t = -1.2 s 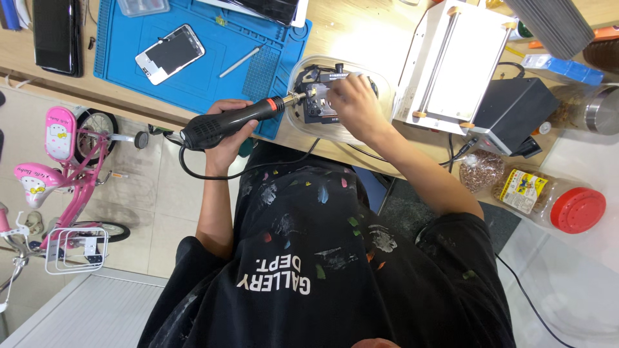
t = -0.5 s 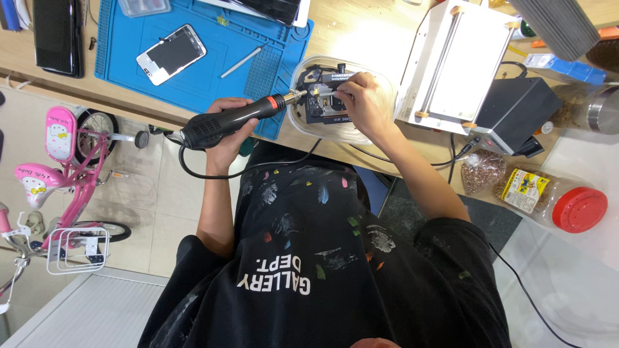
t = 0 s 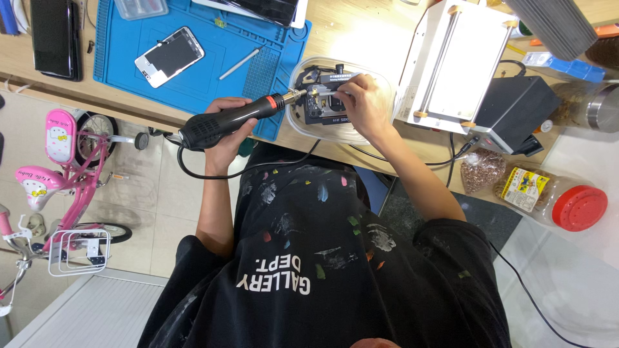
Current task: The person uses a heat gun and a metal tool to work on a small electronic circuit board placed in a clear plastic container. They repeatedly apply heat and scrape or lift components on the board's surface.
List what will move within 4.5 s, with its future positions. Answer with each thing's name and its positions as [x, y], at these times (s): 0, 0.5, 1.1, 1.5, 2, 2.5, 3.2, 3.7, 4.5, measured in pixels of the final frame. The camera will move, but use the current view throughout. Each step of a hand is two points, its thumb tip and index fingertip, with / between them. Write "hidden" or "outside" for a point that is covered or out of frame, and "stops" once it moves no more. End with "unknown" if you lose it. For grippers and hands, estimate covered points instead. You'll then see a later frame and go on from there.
thin metal hand tool: [327, 93] [328, 93] [332, 98] [331, 104] [328, 111] [328, 118] stops
right hand: [336, 94]/[339, 89] [339, 95]/[342, 91] [340, 103]/[343, 98] [337, 109]/[339, 104] [331, 122]/[333, 116] [332, 126]/[335, 122] [331, 130]/[334, 125] [335, 126]/[339, 121] [335, 126]/[337, 124]

